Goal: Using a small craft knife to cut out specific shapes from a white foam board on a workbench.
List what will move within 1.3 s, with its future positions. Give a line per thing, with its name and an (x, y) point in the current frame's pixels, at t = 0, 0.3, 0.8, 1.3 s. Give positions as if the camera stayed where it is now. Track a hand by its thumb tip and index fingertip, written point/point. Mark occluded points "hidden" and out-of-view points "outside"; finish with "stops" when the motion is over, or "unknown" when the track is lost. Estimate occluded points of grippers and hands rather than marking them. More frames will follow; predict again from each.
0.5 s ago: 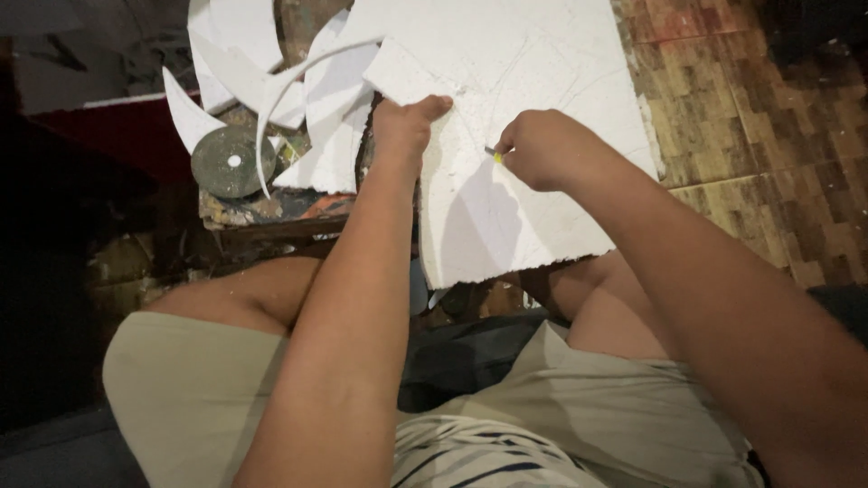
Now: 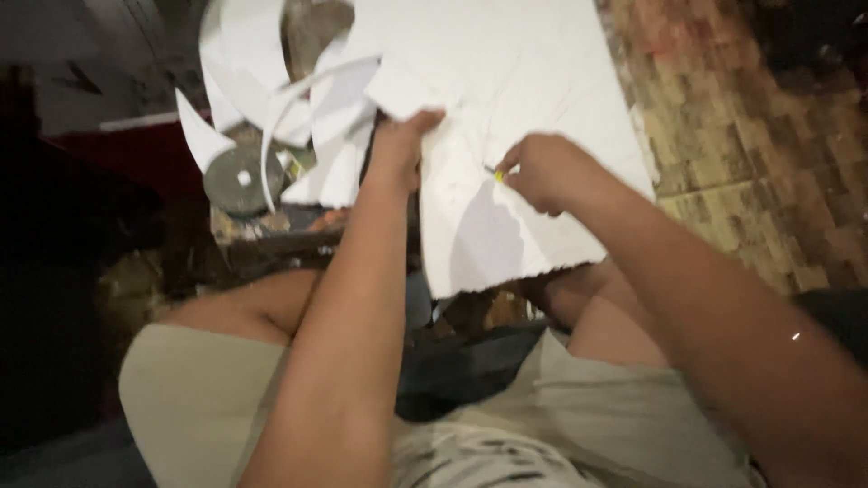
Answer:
large white foam board: (499, 102) (484, 102) (481, 79) (528, 28)
yellow craft knife: (500, 176) (504, 177) (520, 152) (554, 98)
left hand: (452, 103)/(434, 104) (462, 160)/(428, 158) (452, 144)/(430, 141) (462, 104)/(445, 95)
right hand: (509, 179)/(506, 176) (521, 185)/(511, 167) (537, 131)/(513, 136) (528, 111)/(527, 93)

